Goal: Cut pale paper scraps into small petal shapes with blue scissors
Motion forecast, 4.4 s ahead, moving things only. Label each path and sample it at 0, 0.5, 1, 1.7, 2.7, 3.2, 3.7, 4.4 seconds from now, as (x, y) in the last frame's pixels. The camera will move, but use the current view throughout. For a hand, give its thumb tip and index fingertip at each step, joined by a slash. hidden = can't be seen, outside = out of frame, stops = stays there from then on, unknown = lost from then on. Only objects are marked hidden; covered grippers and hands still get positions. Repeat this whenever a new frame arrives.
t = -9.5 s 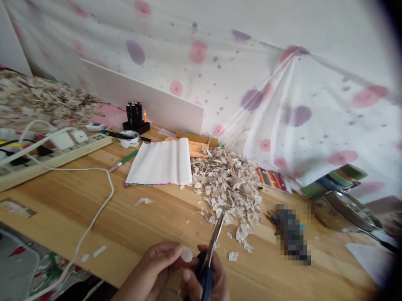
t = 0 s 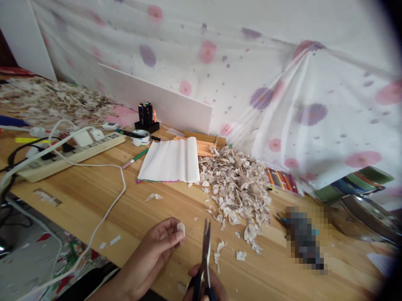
small pale paper petal: (181, 230) (191, 250) (190, 257) (194, 254) (193, 265) (193, 262) (191, 275) (188, 268)
left hand: (185, 232)/(181, 229) (194, 251)/(192, 249) (195, 253)/(191, 256) (191, 250)/(189, 251) (195, 260)/(190, 265) (191, 261)/(188, 265) (191, 273)/(186, 275) (186, 267)/(183, 267)

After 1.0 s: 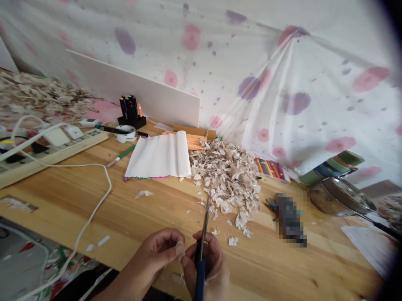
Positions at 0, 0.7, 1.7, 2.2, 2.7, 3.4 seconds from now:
blue-handled scissors: (202, 249) (207, 247) (203, 250) (210, 248) (202, 250) (204, 252)
small pale paper petal: (182, 248) (185, 245) (185, 256) (185, 252) (183, 265) (180, 259)
left hand: (185, 245)/(183, 248) (182, 242)/(180, 243) (186, 251)/(182, 255) (183, 252)/(180, 256) (183, 264)/(178, 266) (178, 258)/(175, 259)
right hand: (180, 255)/(193, 238) (189, 248)/(202, 232) (186, 255)/(199, 234) (191, 249)/(204, 232) (184, 256)/(196, 235) (182, 259)/(195, 236)

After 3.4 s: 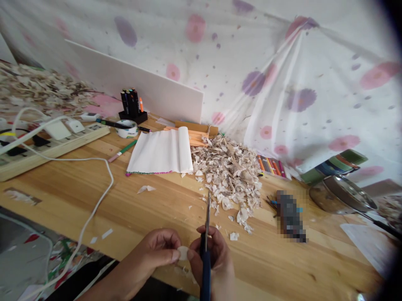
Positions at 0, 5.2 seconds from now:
small pale paper petal: (183, 253) (184, 214)
left hand: (181, 251)/(178, 252) (188, 215)/(184, 220)

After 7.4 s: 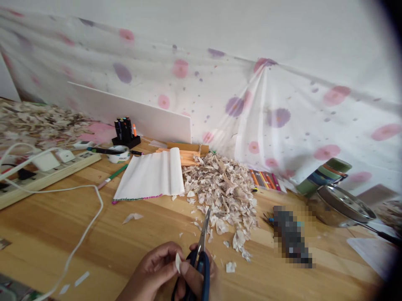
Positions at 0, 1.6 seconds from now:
blue-handled scissors: (200, 251) (206, 257)
right hand: (185, 259)/(187, 251) (186, 259)/(202, 249)

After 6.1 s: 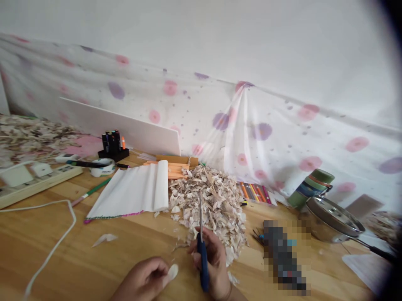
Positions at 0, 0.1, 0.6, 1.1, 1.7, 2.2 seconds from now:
blue-handled scissors: (202, 241) (205, 247) (214, 236) (215, 229) (214, 228) (210, 228)
small pale paper petal: (173, 272) (186, 259) (183, 218) (179, 209) (178, 210) (182, 212)
left hand: (179, 266)/(175, 276) (189, 259)/(184, 264) (184, 221)/(182, 225) (184, 214)/(180, 216) stops
right hand: (195, 253)/(200, 228) (198, 258)/(205, 232) (208, 241)/(214, 224) (210, 233)/(215, 221) (209, 234)/(214, 222) (206, 234)/(211, 223)

